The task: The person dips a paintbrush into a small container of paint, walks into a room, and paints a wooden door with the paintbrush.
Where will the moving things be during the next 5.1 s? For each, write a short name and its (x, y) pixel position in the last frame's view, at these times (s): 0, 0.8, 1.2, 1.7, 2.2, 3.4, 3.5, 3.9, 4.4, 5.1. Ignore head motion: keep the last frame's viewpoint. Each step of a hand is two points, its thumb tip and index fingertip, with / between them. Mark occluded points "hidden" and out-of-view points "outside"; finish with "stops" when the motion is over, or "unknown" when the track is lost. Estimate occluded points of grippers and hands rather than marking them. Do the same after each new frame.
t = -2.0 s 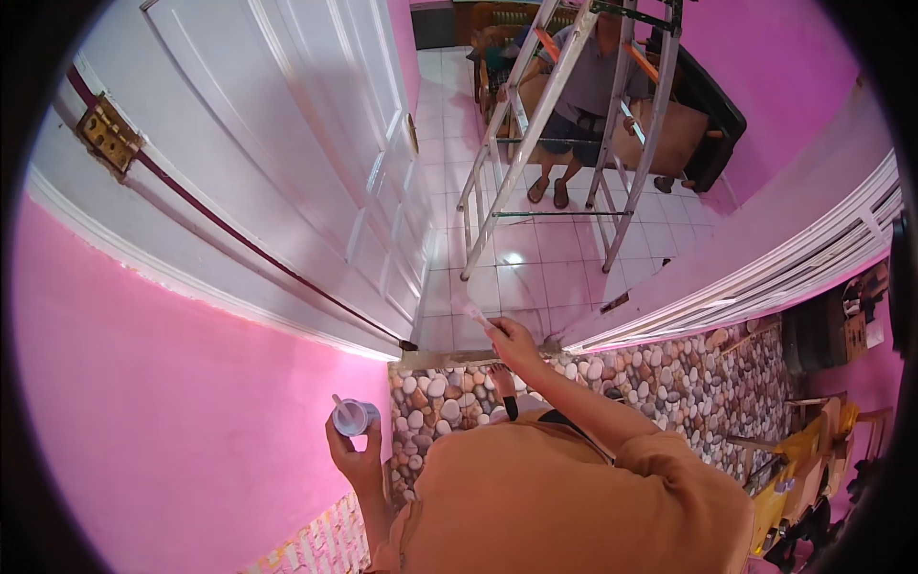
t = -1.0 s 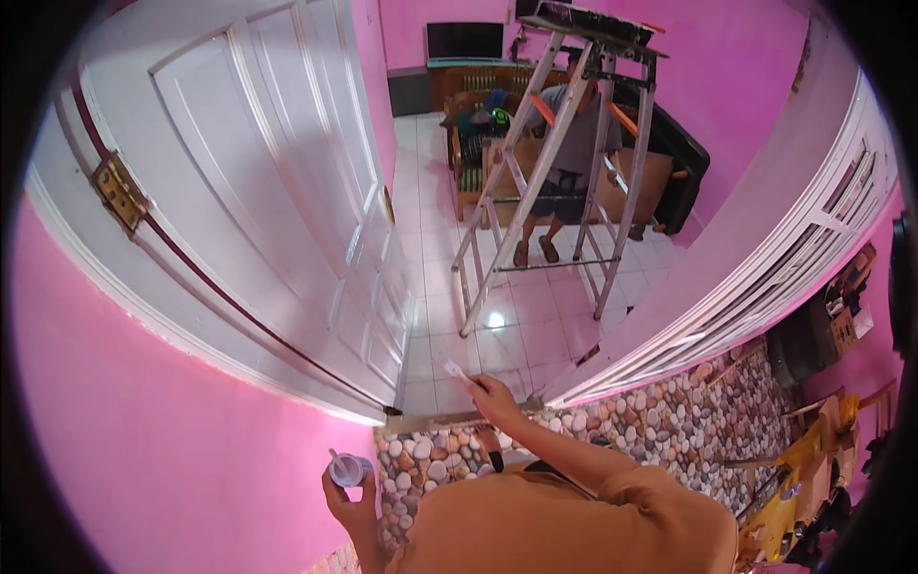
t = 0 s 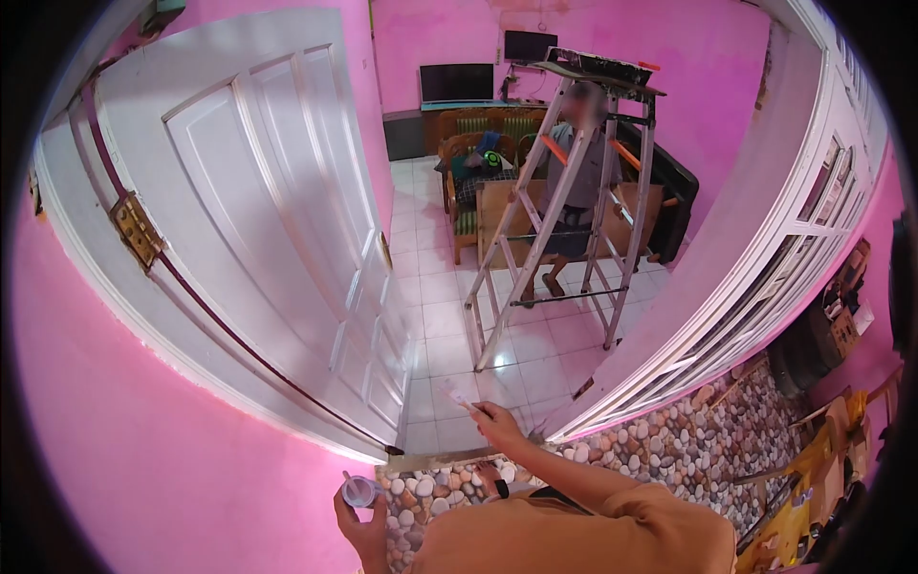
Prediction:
paintbrush with red-tipped handle: (468, 405) (472, 401) (475, 401) (480, 388) (498, 347) (475, 250) (470, 243) (441, 200) (388, 174) (351, 172)
small paint can with stir stick: (360, 492) (367, 486) (369, 483) (376, 461) (395, 410) (403, 286) (408, 278) (416, 230) (396, 203) (390, 209)
left hand: (384, 499)/(353, 485) (391, 496)/(360, 480) (393, 492)/(362, 476) (399, 469)/(369, 451) (417, 414)/(388, 400) (411, 291)/(396, 280) (417, 283)/(402, 272) (423, 232)/(410, 227) (403, 203)/(389, 201) (392, 204)/(386, 212)
right hand: (472, 412)/(468, 409) (479, 412)/(477, 409) (481, 410)/(479, 409) (484, 394)/(481, 392) (500, 351)/(497, 352) (483, 259)/(479, 256) (477, 252)/(474, 250) (446, 207)/(443, 206) (397, 175)/(391, 175) (362, 169)/(364, 176)

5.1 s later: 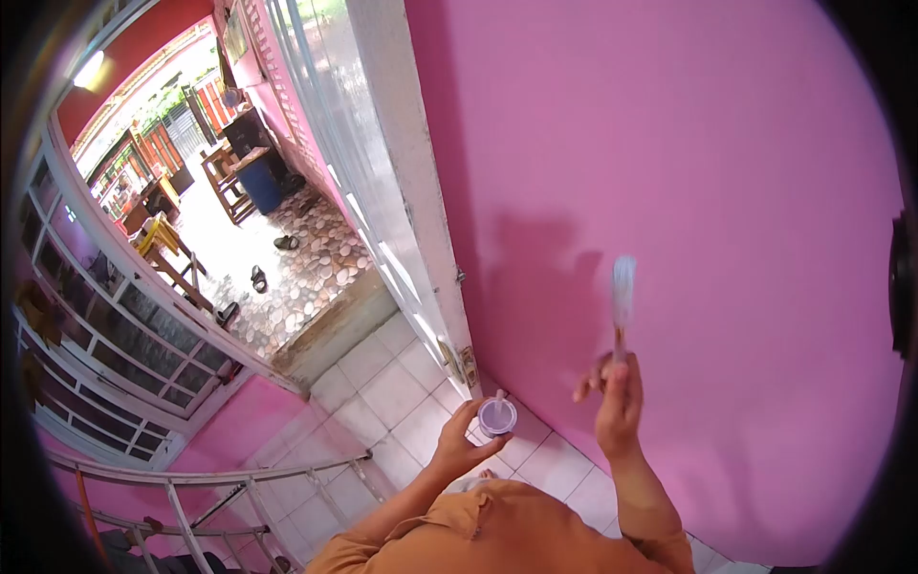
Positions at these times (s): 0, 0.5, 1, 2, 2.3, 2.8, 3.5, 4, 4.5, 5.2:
paintbrush with red-tipped handle: (621, 316) (507, 275) (435, 305) (319, 293) (307, 295) (314, 289) (318, 248) (337, 184) (371, 178) (365, 244)
small paint can with stir stick: (496, 418) (436, 433) (425, 452) (396, 467) (396, 468) (389, 452) (390, 384) (379, 347) (371, 323) (371, 323)
white and pink panelled wooden door: (390, 194) (415, 233) (340, 167) (243, 202) (232, 205) (230, 202) (279, 226) stops
left hand: (509, 438)/(494, 401) (457, 445)/(429, 421) (452, 454)/(422, 441) (420, 463)/(387, 461) (419, 462)/(384, 462) (412, 447)/(380, 446) (410, 378)/(381, 381) (398, 343)/(370, 346) (392, 322)/(355, 322) (392, 320)/(357, 321)
right hand: (621, 366)/(600, 373) (478, 315)/(475, 297) (425, 350)/(433, 315) (306, 374)/(334, 312) (297, 372)/(322, 314) (305, 365)/(306, 308) (337, 277)/(326, 270) (372, 190)/(360, 190) (399, 142)/(388, 149) (369, 220)/(366, 222)

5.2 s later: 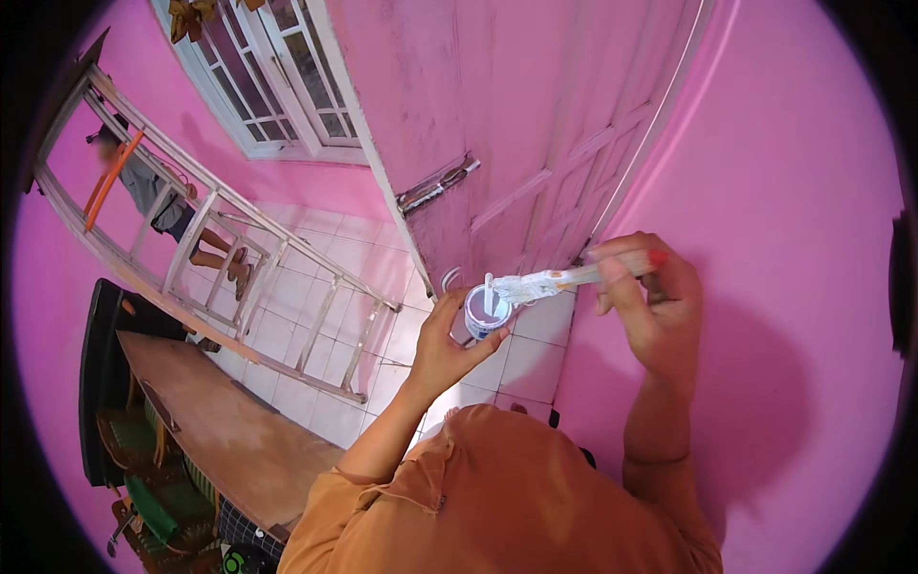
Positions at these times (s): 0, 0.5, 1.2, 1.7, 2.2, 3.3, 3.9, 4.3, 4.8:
paintbrush with red-tipped handle: (562, 280) (505, 294) (492, 289) (519, 272) (523, 265) (520, 158) (525, 84) outside outside
small paint can with stir stick: (488, 311) (484, 317) (481, 317) (477, 312) (478, 303) (473, 292) (455, 323) (446, 335) (446, 342)
left hand: (506, 336)/(481, 292) (499, 339)/(477, 296) (496, 337)/(476, 295) (497, 333)/(471, 293) (500, 323)/(474, 283) (493, 318)/(468, 278) (479, 346)/(452, 309) (471, 356)/(444, 322) (471, 363)/(444, 330)
right hand: (602, 262)/(598, 257) (514, 279)/(523, 274) (488, 283)/(497, 280) (543, 240)/(541, 245) (570, 229)/(559, 243) (602, 144)/(570, 140) (564, 105)/(562, 78) (537, 18)/outside (537, 17)/outside

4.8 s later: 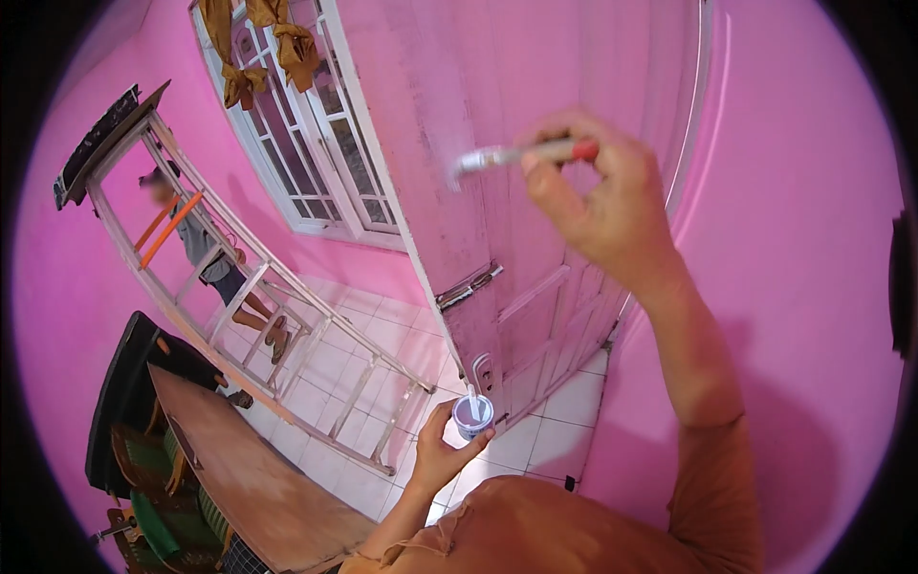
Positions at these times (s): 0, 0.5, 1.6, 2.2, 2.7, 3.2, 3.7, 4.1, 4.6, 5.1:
paintbrush with red-tipped handle: (514, 155) (532, 145) (499, 134) (479, 191) (477, 195) (467, 167) (448, 104) (426, 62) (472, 147) (478, 383)
right hand: (528, 174)/(534, 155) (540, 171)/(548, 153) (519, 88)/(540, 120) (470, 166)/(503, 184) (462, 181)/(500, 195) (461, 127)/(496, 157) (438, 51)/(474, 86) outside/(465, 29) (513, 27)/(537, 83) (489, 373)/(492, 368)

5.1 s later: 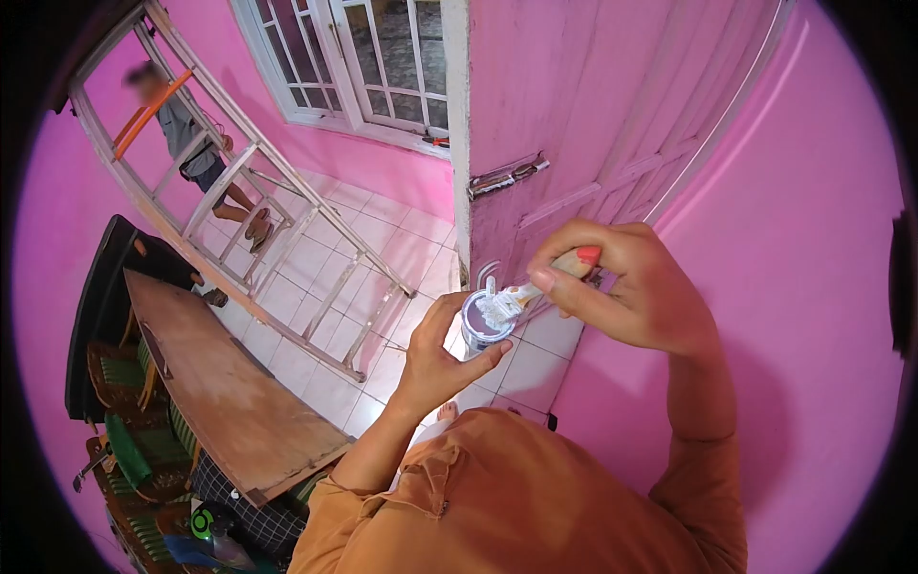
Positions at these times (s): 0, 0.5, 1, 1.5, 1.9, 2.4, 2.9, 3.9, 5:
paintbrush with red-tipped handle: (528, 291) (509, 290) (547, 261) (557, 258) (613, 146) hidden hidden outside outside
small paint can with stir stick: (488, 320) (490, 310) (493, 300) (499, 280) (501, 282) (485, 305) (472, 315) (470, 329) (474, 329)
right hand: (546, 280)/(547, 274) (514, 281)/(517, 274) (593, 218)/(579, 229) (608, 226)/(584, 236) (694, 150)/(660, 155) unknown

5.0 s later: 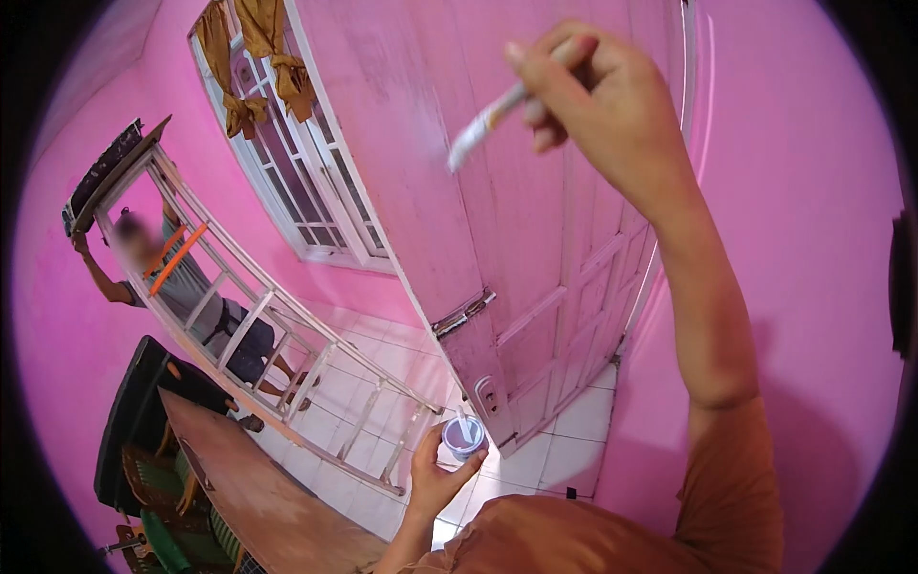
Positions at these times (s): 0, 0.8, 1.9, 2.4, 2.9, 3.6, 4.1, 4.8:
paintbrush with red-tipped handle: (502, 108) (505, 179) (485, 373) (492, 361) (519, 367) (541, 280) (528, 202) (550, 222)
small paint can with stir stick: (463, 438) (465, 437) (480, 404) (475, 400) (475, 393) (489, 381) (480, 392) (475, 402)
left hand: (486, 454)/(460, 428) (488, 453)/(462, 426) (499, 421)/(473, 387) (493, 419)/(469, 384) (490, 413)/(469, 377) (512, 400)/(489, 370) (506, 409)/(480, 380) (497, 418)/(474, 391)
right hand: (512, 54)/(525, 86) (504, 147)/(521, 167) (487, 370)/(492, 363) (504, 330)/(506, 340) (551, 330)/(542, 343) (587, 248)/(573, 261) (562, 171)/(551, 182) (566, 222)/(561, 213)

